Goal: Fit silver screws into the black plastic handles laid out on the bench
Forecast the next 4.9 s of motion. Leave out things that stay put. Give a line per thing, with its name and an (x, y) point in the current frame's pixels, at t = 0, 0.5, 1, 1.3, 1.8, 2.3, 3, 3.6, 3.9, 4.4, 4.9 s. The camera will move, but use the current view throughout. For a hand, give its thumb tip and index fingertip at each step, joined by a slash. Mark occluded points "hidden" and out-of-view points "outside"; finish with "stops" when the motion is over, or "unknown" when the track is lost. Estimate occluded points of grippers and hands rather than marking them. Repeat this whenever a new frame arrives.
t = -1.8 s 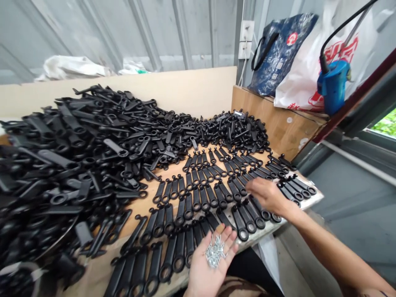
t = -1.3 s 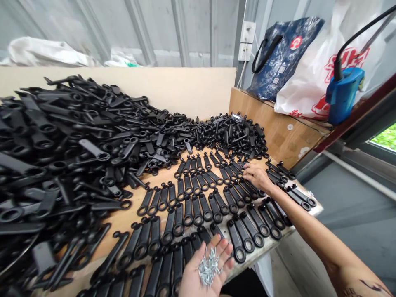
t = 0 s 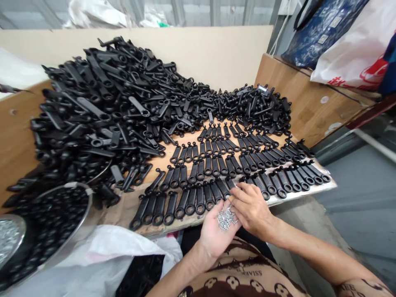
handful of silver screws: (226, 218) (229, 208) (229, 201) (229, 204) (229, 223) (223, 227) (225, 205) (227, 203) (226, 203) (225, 207) (223, 215)
left hand: (225, 201)/(231, 198) (229, 195)/(238, 191) (228, 190)/(238, 187) (228, 191)/(239, 188) (227, 205)/(234, 202) (223, 209)/(228, 205) (225, 191)/(230, 190) (227, 189)/(238, 188) (227, 189)/(237, 188) (225, 192)/(236, 191) (224, 199)/(235, 197)
right hand: (236, 206)/(229, 204) (254, 187)/(251, 189) (259, 170)/(256, 172) (260, 172)/(257, 172) (241, 211)/(231, 210) (235, 216)/(228, 217) (236, 199)/(230, 200) (251, 180)/(248, 181) (252, 171)/(250, 173) (250, 172)/(250, 174) (247, 173)/(250, 175)

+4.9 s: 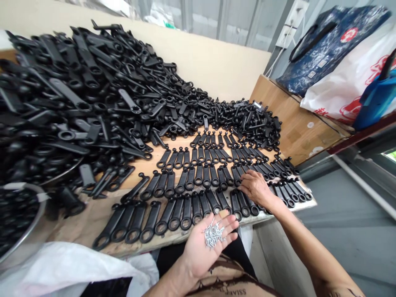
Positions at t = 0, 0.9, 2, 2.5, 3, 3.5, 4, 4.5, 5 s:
handful of silver screws: (213, 234) (214, 246) (212, 222) (211, 224) (212, 226) (211, 238) (210, 238) (209, 224) (209, 216)
left hand: (215, 215)/(227, 213) (213, 222)/(221, 222) (212, 205)/(224, 204) (211, 207)/(223, 206) (212, 209)/(224, 208) (217, 219)/(224, 217) (217, 219)/(224, 215) (210, 206)/(221, 204) (210, 199)/(221, 198)
right hand: (239, 186)/(242, 189) (222, 228)/(215, 226) (238, 188)/(236, 189) (239, 189)/(238, 193) (235, 191)/(235, 192) (219, 244)/(217, 244) (217, 245)/(215, 244) (245, 165)/(242, 168) (242, 160)/(241, 163)

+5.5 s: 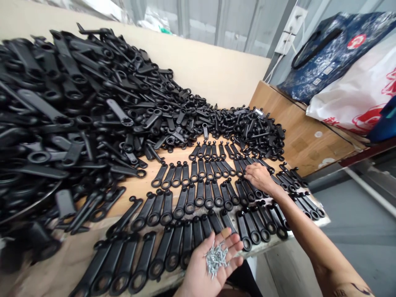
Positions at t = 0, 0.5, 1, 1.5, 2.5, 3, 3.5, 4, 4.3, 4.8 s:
handful of silver screws: (216, 259) (214, 281) (211, 287) (209, 266) (210, 270) (211, 247) (210, 230) (202, 224) (200, 224) (199, 226)
left hand: (215, 232)/(230, 230) (218, 248)/(226, 250) (218, 254)/(224, 250) (213, 240)/(217, 240) (208, 244)/(221, 238) (212, 226)/(220, 219) (210, 210)/(221, 206) (202, 208)/(212, 201) (200, 209)/(210, 202) (199, 210)/(209, 203)
right hand: (247, 173)/(247, 176) (231, 290)/(221, 289) (222, 279)/(212, 283) (222, 259)/(216, 265) (226, 242)/(223, 244) (228, 224)/(223, 231) (241, 172)/(237, 176) (227, 155)/(224, 157) (226, 155)/(224, 158) (225, 158)/(223, 158)

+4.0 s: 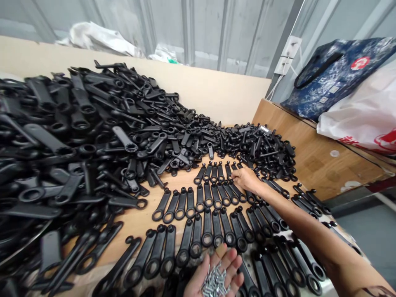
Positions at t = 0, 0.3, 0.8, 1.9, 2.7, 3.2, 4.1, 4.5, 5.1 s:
handful of silver screws: (215, 283) (212, 284) (211, 286) (213, 294) outside outside outside outside outside
left hand: (213, 255)/(225, 246) (211, 257)/(222, 247) (210, 258)/(222, 248) (208, 261)/(223, 253) outside outside (209, 294)/(226, 278) outside outside
right hand: (236, 178)/(233, 181) (235, 179)/(232, 182) (234, 182)/(231, 182) (228, 219)/(223, 217) outside (269, 207)/(266, 212) (254, 208)/(254, 210) outside outside

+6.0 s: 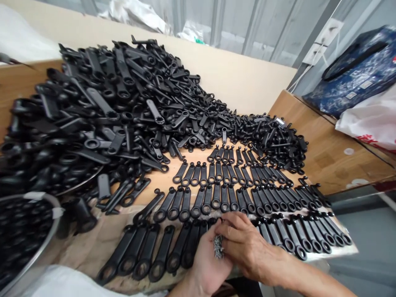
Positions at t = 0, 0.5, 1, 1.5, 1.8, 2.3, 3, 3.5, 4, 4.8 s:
handful of silver screws: (218, 246) (220, 234) (216, 233) (213, 232) (211, 231) (212, 234) (211, 235) (211, 232) (211, 235) (212, 235)
left hand: (224, 222)/(230, 221) (222, 214)/(226, 213) (215, 213)/(226, 209) unknown
right hand: (230, 254)/(223, 252) (238, 233)/(230, 236) (250, 166)/(251, 166) (240, 161)/(241, 159) (237, 189)/(229, 179) (245, 171)/(244, 173) (238, 162)/(235, 163) (235, 179)/(232, 179) (226, 224)/(223, 231) (225, 229)/(216, 230)

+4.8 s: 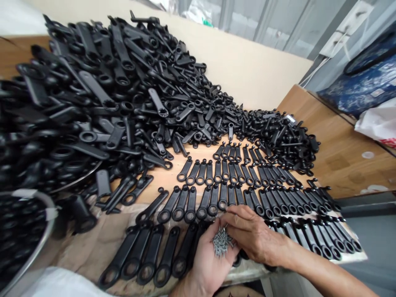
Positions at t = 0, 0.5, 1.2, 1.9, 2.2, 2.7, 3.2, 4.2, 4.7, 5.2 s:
handful of silver screws: (222, 242) (227, 252) (227, 243) (234, 286) outside outside outside (205, 268) outside outside
left hand: (221, 222)/(225, 220) (226, 227)/(235, 227) (224, 225)/(238, 221) (231, 255)/(250, 248) outside outside outside/(205, 296) (199, 238)/(216, 223) (211, 265)/(228, 247) (219, 290)/(238, 271)
right hand: (237, 237)/(227, 238) (244, 241)/(233, 239) (258, 178)/(256, 182) outside outside outside outside/(296, 293) (261, 185)/(254, 182) (257, 292)/(241, 293) outside

